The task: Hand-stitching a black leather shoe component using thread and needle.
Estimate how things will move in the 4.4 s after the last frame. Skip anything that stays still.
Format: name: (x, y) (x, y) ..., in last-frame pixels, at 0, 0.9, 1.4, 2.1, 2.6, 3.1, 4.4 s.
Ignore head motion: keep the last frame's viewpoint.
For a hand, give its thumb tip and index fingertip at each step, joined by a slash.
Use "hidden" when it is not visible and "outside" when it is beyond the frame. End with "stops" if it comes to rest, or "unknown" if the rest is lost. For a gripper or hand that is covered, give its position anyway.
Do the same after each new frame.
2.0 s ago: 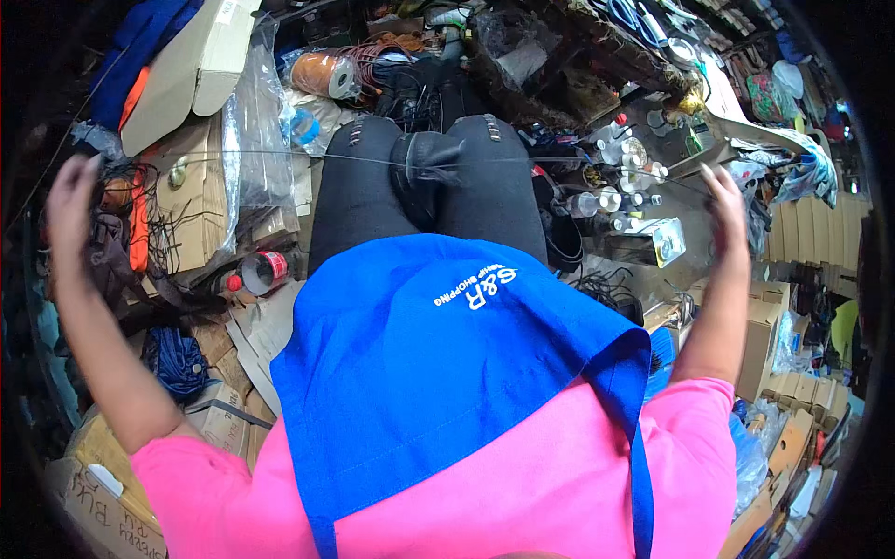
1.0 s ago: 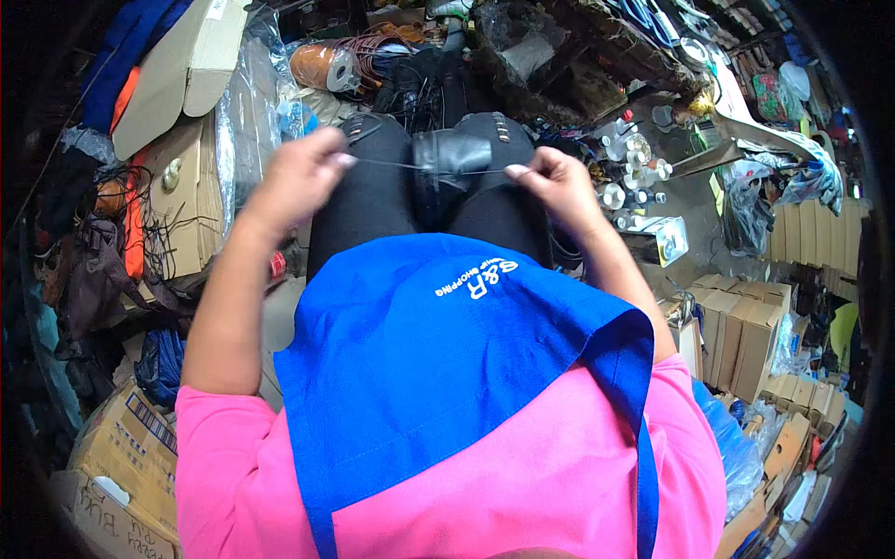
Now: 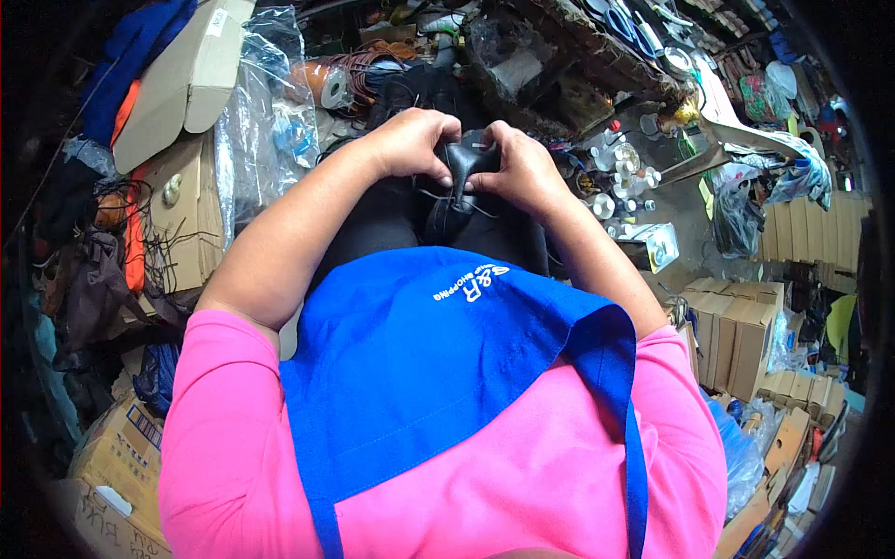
black leather shoe: (459, 179) (451, 183) (452, 183) (452, 183) (445, 184) (443, 187) (438, 179)
left hand: (437, 183)/(444, 146) (434, 184)/(449, 146) (433, 184)/(447, 148) (433, 182)/(446, 145) (402, 176)/(422, 147) (400, 192)/(408, 185) (423, 196)/(420, 187)
right hand: (472, 187)/(488, 146) (483, 204)/(481, 196) (488, 204)/(482, 195) (478, 203)/(475, 195) (475, 207)/(482, 191) (486, 206)/(460, 195) (445, 205)/(452, 197)

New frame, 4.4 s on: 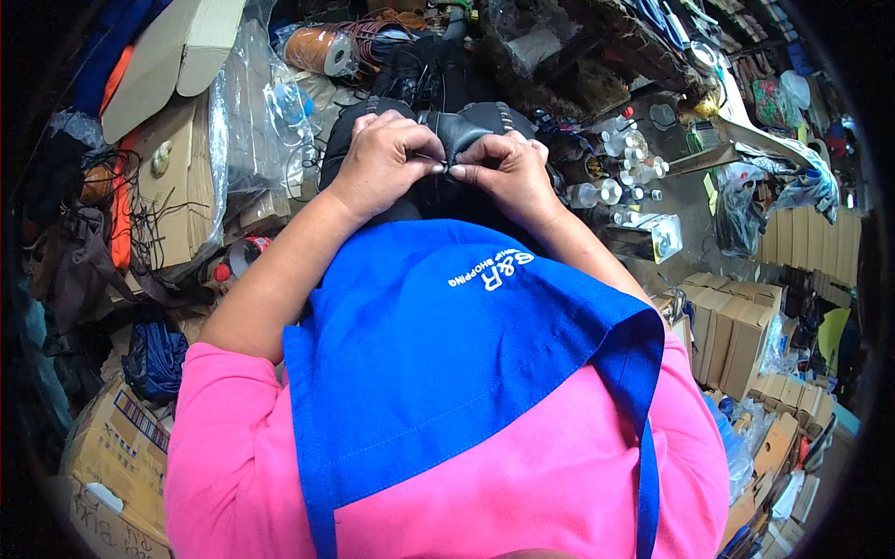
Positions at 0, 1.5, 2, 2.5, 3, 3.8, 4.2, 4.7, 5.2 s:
black leather shoe: (450, 151) (424, 144) (445, 145) (443, 154) (430, 146) stops
black thread with needles: (445, 166) (361, 146) (453, 153) (482, 164) (390, 131) (410, 147) (426, 153) (427, 151) (412, 151)
left hand: (433, 168)/(430, 158) (141, 186)/(146, 180) (451, 122)/(437, 96) (449, 138)/(435, 110) (264, 42)/(313, 29) (76, 196)/(71, 197) unknown
right hand: (456, 179)/(463, 171) (492, 158)/(490, 154) (483, 157)/(473, 152) (532, 181)/(530, 178) (486, 104)/(472, 110) (710, 194)/(705, 181) (727, 236)/(726, 218) (465, 162)/(473, 157) (659, 156)/(676, 173)

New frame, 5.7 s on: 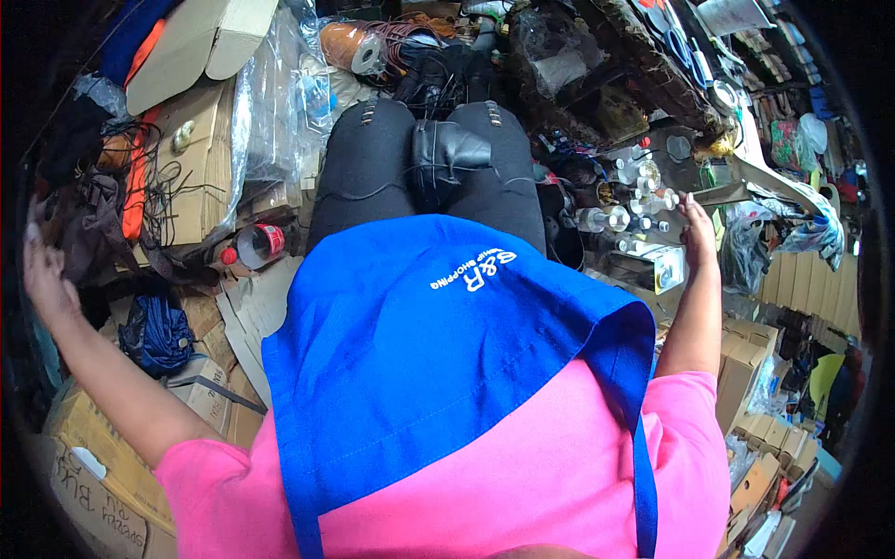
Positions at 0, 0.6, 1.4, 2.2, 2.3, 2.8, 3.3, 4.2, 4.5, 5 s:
black leather shoe: (446, 158) (469, 158) (468, 157) (468, 158) (468, 159) (463, 158) (453, 157) stops
black thread with needles: (434, 169) (443, 172) (476, 170) (470, 173) (470, 173) (465, 172) (445, 162) stops
left hand: (40, 215)/(41, 199) (448, 165)/(467, 122) (446, 156)/(464, 122) (447, 157)/(464, 121) (447, 158)/(464, 122) (450, 156)/(460, 121) (403, 160)/(419, 148) (415, 166)/(431, 157) (417, 162)/(431, 153) (426, 165)/(432, 157)
right hand: (681, 192)/(678, 195) (486, 163)/(506, 119) (506, 181)/(507, 173) (497, 179)/(501, 173) (496, 179)/(496, 169) (484, 176)/(479, 164) (486, 189)/(471, 172) (481, 180)/(468, 161) (476, 175)/(464, 153) (471, 175)/(459, 152)

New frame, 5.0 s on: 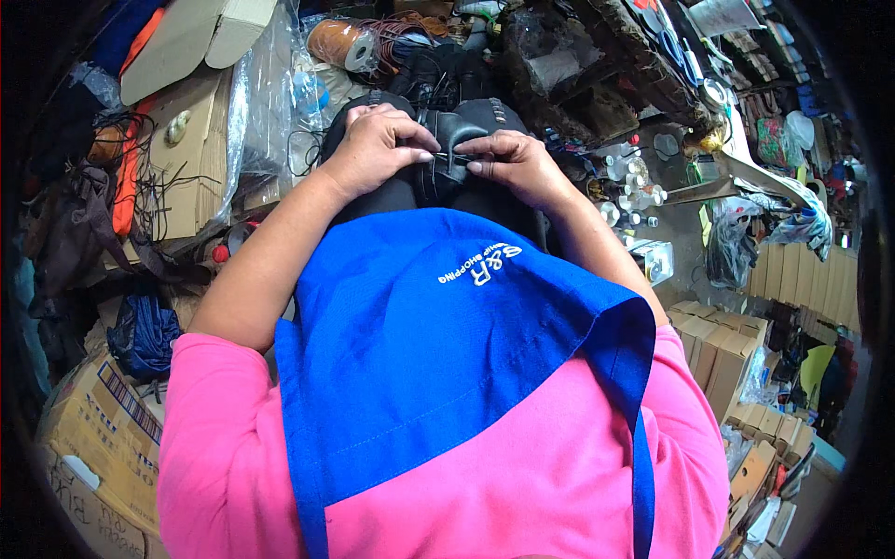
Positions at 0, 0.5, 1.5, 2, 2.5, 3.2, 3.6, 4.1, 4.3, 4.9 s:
left hand: (425, 158)/(431, 151) (419, 157)/(426, 145) (419, 158)/(439, 151) (421, 162)/(438, 152) (431, 165)/(435, 150) (405, 155)/(413, 151) (245, 125)/(245, 125) (204, 150)/(211, 136) unknown
right hand: (470, 168)/(457, 146) (480, 154)/(476, 146) (515, 143)/(511, 134) (483, 174)/(480, 153) (459, 166)/(462, 155) (475, 162)/(474, 158) (564, 131)/(559, 130) (569, 196)/(557, 169) (717, 258)/(726, 244) (496, 194)/(506, 180)

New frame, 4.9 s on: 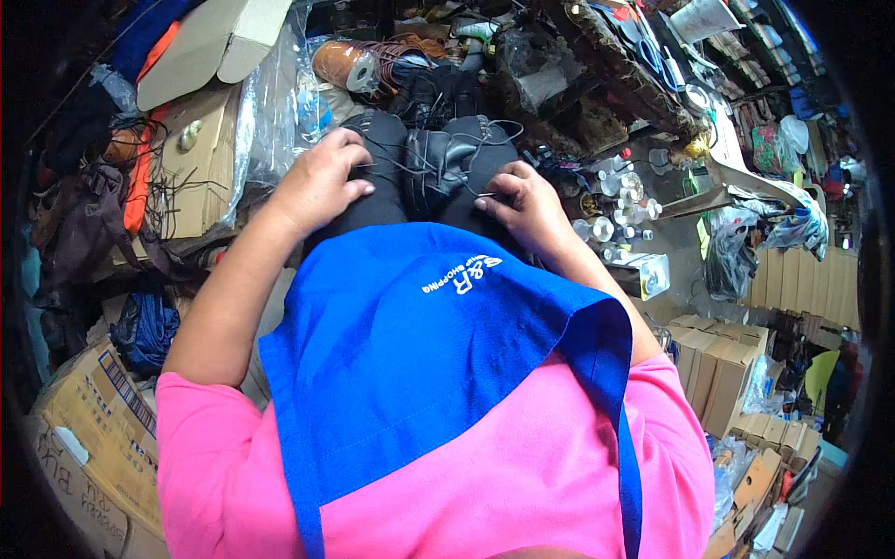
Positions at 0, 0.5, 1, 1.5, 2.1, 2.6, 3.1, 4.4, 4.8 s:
black leather shoe: (436, 165) (436, 165) (436, 165) (436, 165) (436, 165) (436, 165) (443, 176) (436, 166) (455, 169)
black thread with needles: (427, 172) (437, 167) (444, 168) (444, 174) (420, 173) (419, 174) (443, 180) (430, 174) (430, 174)
left hand: (363, 183)/(361, 161) (324, 170)/(334, 125) (261, 137)/(255, 143) (414, 186)/(413, 170) unknown
right hand: (483, 205)/(493, 191) (635, 185)/(645, 197) (726, 228)/(726, 244) (503, 204)/(509, 179) (482, 186)/(507, 197) (471, 172)/(467, 147) (474, 183)/(485, 170) (488, 159)/(488, 128) (473, 164)/(481, 142)

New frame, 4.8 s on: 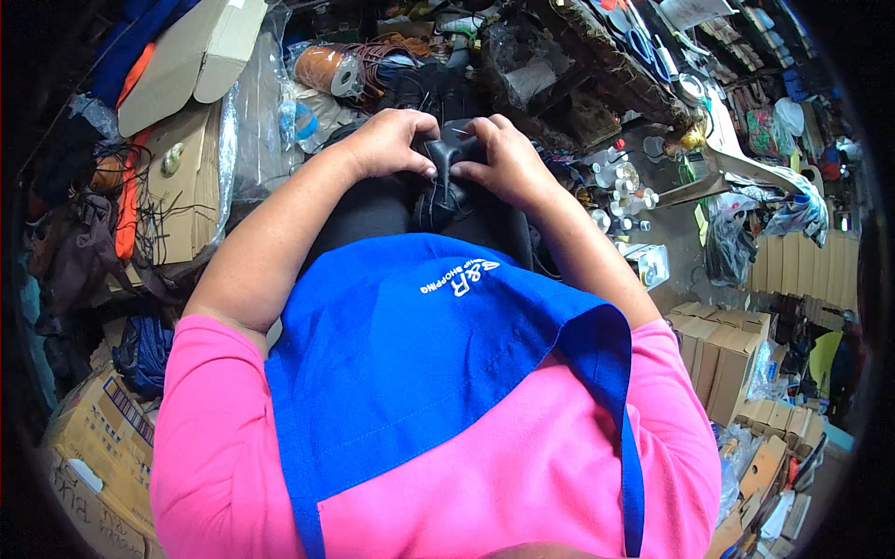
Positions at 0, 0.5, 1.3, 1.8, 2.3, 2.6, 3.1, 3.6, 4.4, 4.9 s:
black leather shoe: (443, 175) (437, 171) (438, 172) (432, 175) (423, 172) (426, 174) (429, 172) (428, 172) stops
black thread with needles: (438, 203) (454, 178) (446, 178) (438, 184) (411, 185) (420, 180) (422, 183) (426, 177) stops
left hand: (424, 175)/(433, 141) (423, 168)/(434, 138) (421, 170)/(434, 138) (404, 169)/(410, 150) (343, 183)/(373, 153) (391, 187)/(399, 177) (385, 186)/(400, 176) (402, 181)/(413, 172) (404, 183)/(406, 168) (388, 180)/(388, 170)
right hand: (461, 168)/(468, 145) (479, 188)/(476, 181) (464, 183)/(459, 171) (456, 193)/(451, 181) (461, 202)/(439, 184) (472, 189)/(442, 179) (473, 185)/(443, 176) (463, 185)/(443, 171) (435, 178)/(432, 163) (451, 179)/(456, 173)

